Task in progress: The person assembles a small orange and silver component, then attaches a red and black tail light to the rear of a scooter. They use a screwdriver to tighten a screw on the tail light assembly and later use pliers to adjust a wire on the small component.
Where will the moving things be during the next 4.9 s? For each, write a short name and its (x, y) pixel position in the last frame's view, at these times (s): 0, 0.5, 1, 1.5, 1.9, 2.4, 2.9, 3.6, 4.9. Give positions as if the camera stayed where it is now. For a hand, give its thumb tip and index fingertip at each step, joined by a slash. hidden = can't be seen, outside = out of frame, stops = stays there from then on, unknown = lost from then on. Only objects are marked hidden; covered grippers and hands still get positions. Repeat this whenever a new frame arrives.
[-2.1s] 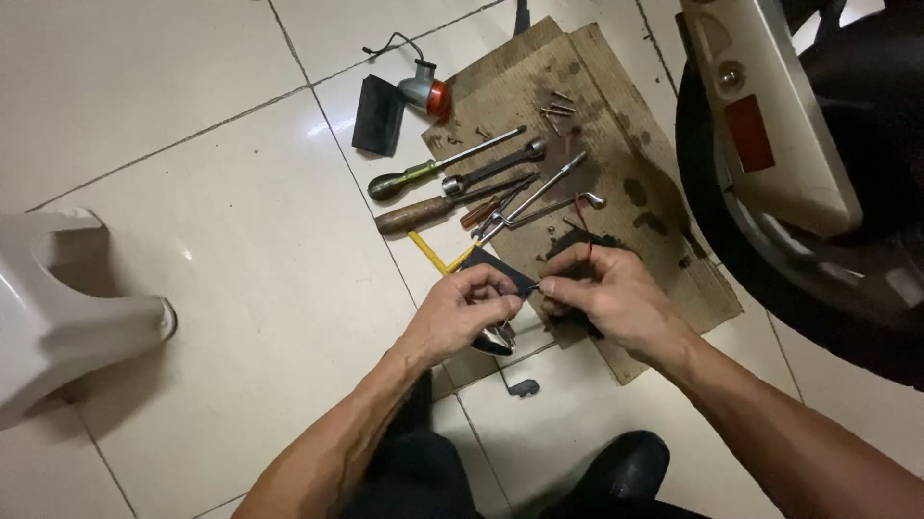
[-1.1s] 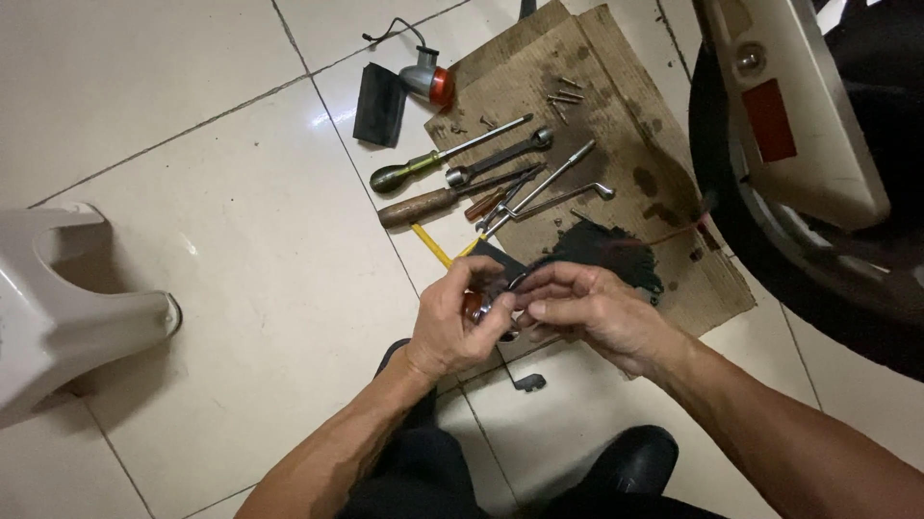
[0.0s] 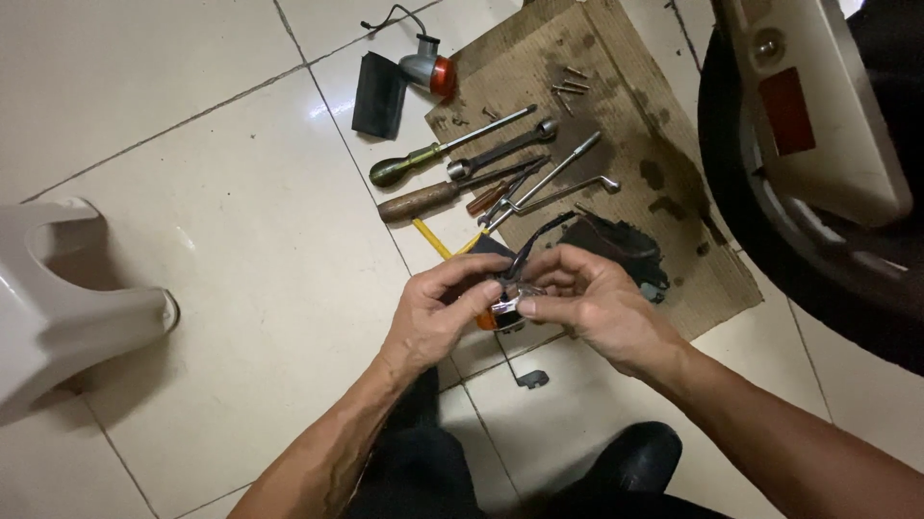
chrome turn signal with orange lens: (500, 307) (500, 313) (501, 317) (497, 321) (506, 320) (512, 301) (529, 292) (563, 289) (659, 334)
left hand: (499, 286)/(504, 257) (500, 286)/(498, 260) (497, 273)/(501, 266) (490, 271)/(497, 271) (502, 280)/(500, 279) (542, 324)/(511, 263) (559, 316)/(543, 256) (594, 314)/(576, 256) (525, 318)/(523, 302)
right hand: (518, 307)/(518, 272) (518, 307)/(511, 262) (520, 309)/(510, 264) (515, 306)/(505, 265) (522, 306)/(514, 271) (531, 293)/(527, 261) (548, 267)/(534, 255) (572, 257)/(565, 254) (683, 315)/(678, 291)

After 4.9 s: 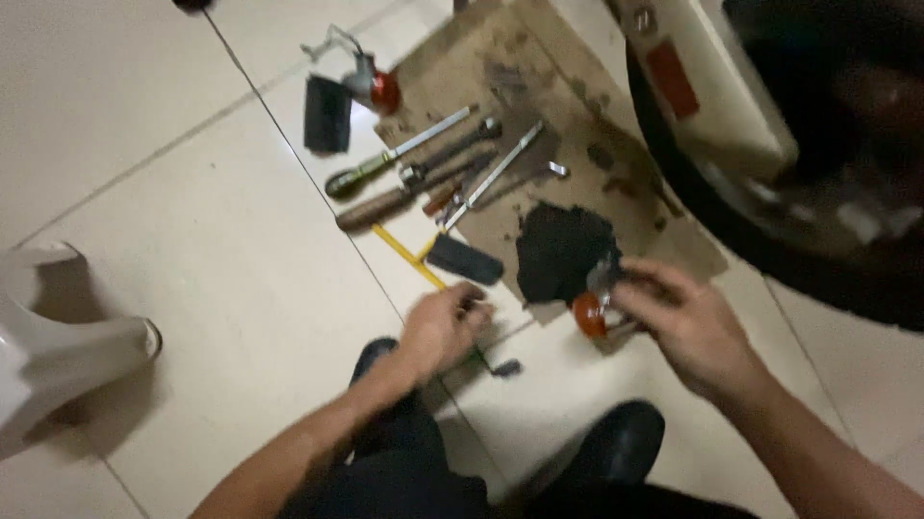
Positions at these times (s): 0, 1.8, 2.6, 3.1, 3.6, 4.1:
chrome turn signal with orange lens: (602, 310) (592, 338) hidden hidden hidden hidden
black metal U-shaped bracket: (487, 360) (565, 258) outside hidden hidden hidden
left hand: (482, 310)/(482, 296) (594, 240)/(598, 206) outside unknown
right hand: (619, 289)/(617, 267) (587, 325)/(584, 316) unknown

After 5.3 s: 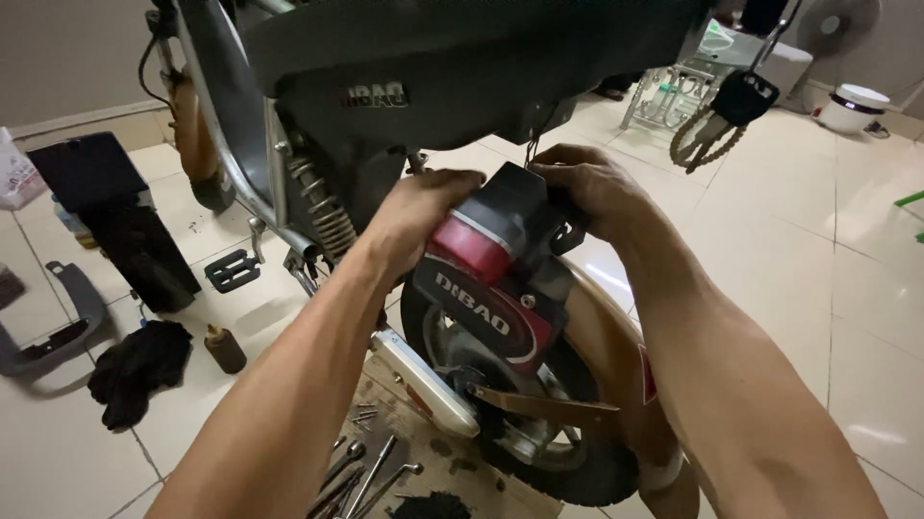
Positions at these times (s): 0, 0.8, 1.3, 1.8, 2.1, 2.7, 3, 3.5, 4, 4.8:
black metal U-shaped bracket: (566, 223) (571, 208) (576, 199) (571, 183) (559, 185) (556, 173) (565, 180) (567, 191) (570, 212) (515, 199)
red and black tail light assembly with DIBAO plate: (494, 259) (494, 259) (504, 274) (498, 265) (493, 260) (494, 252) (492, 253) (493, 258) (502, 259) (607, 268)
left hand: (483, 181)/(484, 170) (502, 157)/(503, 177) (516, 163)/(506, 190) (506, 159)/(494, 183) (497, 158)/(489, 177) (494, 149)/(482, 170) (500, 162)/(489, 175) (494, 173)/(509, 162) (459, 225)/(491, 186) (500, 275)/(477, 185)
right hand: (524, 166)/(528, 168) (520, 158)/(544, 158) (584, 259)/(589, 193) (555, 250)/(597, 190) (552, 248)/(584, 186) (547, 246)/(581, 176) (546, 246)/(585, 174) (550, 249)/(584, 178) (556, 249)/(572, 184) (652, 210)/(626, 192)

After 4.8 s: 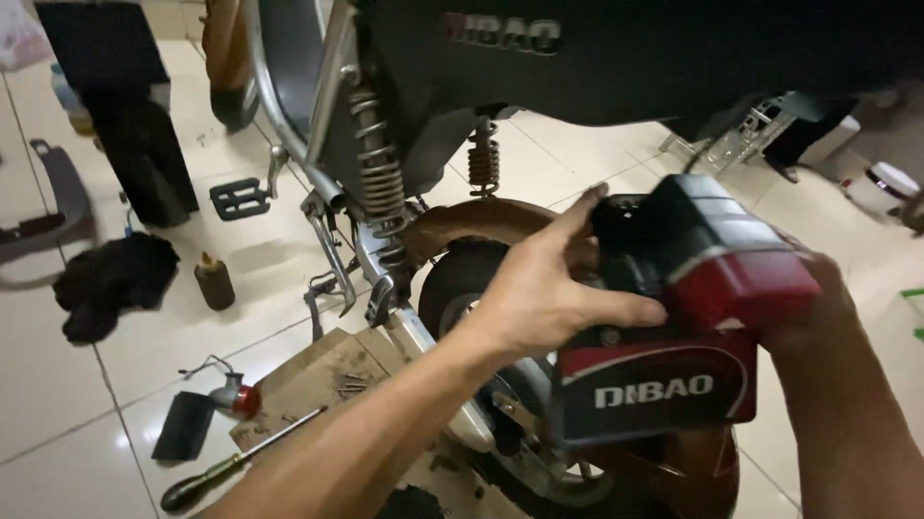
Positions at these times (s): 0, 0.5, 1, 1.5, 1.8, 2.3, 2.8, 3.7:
black metal U-shaped bracket: (618, 209) (636, 241) (641, 238) (652, 238) (641, 242) (634, 245) (620, 255) hidden
red and black tail light assembly with DIBAO plate: (686, 310) (724, 329) (723, 338) (731, 331) (719, 330) (701, 339) (671, 334) (668, 316)
left hand: (656, 316)/(603, 185) (642, 349)/(584, 233) (577, 285)/(582, 233) (564, 274)/(583, 235) (527, 297)/(573, 235) (559, 334)/(575, 236) (566, 346)/(586, 250) (602, 320)/(593, 277)
right hand: (751, 259)/(724, 230) (893, 284)/(813, 250) (878, 306)/(825, 279) (840, 326)/(811, 306) (831, 315)/(812, 301) (835, 293)/(827, 287) (892, 180)/(882, 186) (691, 328)/(707, 282)

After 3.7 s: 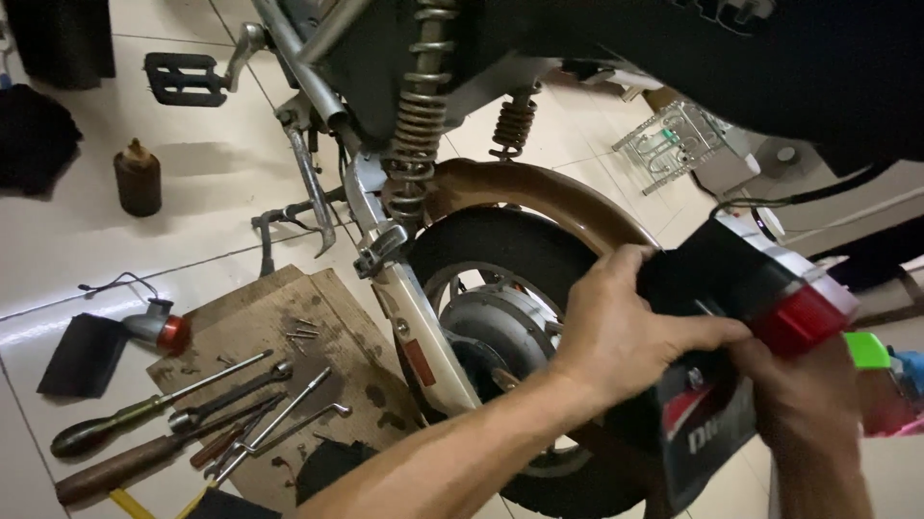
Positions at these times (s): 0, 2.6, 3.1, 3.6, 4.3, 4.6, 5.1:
chrome turn signal with orange lens: hidden hidden (446, 456) (572, 237) (492, 135) (421, 86) (575, 118)
red and black tail light assembly with DIBAO plate: (739, 329) (735, 344) (715, 344) (709, 335) (703, 324) (718, 326) (716, 325)
right hand: (734, 339)/(747, 296) (692, 340)/(744, 270) (690, 345)/(761, 276) (685, 338)/(755, 274) (681, 325)/(752, 277) (696, 326)/(754, 272) (694, 322)/(754, 272)

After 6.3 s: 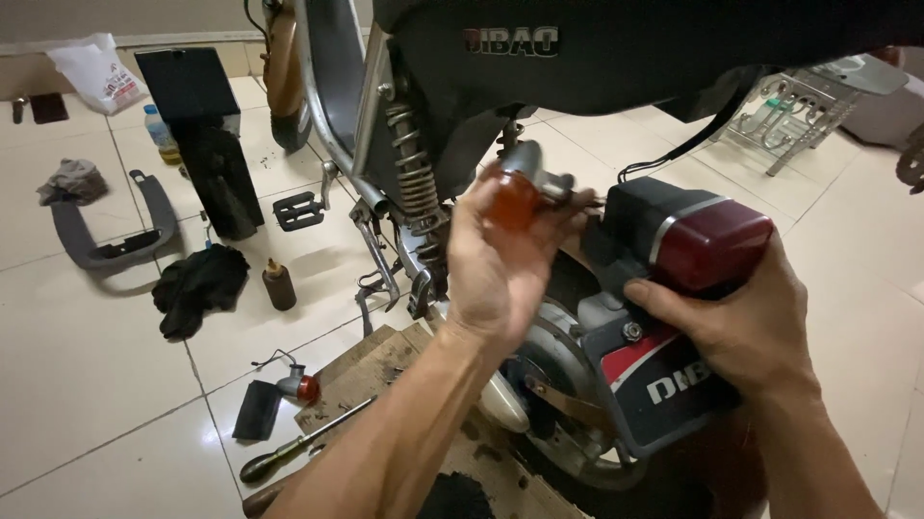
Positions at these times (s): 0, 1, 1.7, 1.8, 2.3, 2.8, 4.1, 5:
chrome turn signal with orange lens: (518, 186) (548, 217) (550, 233) (551, 236) (547, 243) (552, 259) (564, 287) (569, 294)
red and black tail light assembly with DIBAO plate: (674, 285) (674, 285) (674, 293) (673, 293) (671, 297) (674, 298) (670, 302) (667, 308)
left hand: (497, 188)/(523, 169) (534, 231)/(529, 187) (565, 237)/(567, 222) (564, 221)/(573, 230) (570, 242)/(573, 220) (572, 231)/(562, 238) (582, 233)/(573, 238) (595, 241)/(588, 245)
right hand: (638, 292)/(712, 222) (638, 287)/(711, 221) (630, 291)/(712, 226) (630, 291)/(708, 228) (629, 296)/(706, 226) (630, 300)/(707, 224) (618, 308)/(704, 217) (617, 321)/(702, 225)

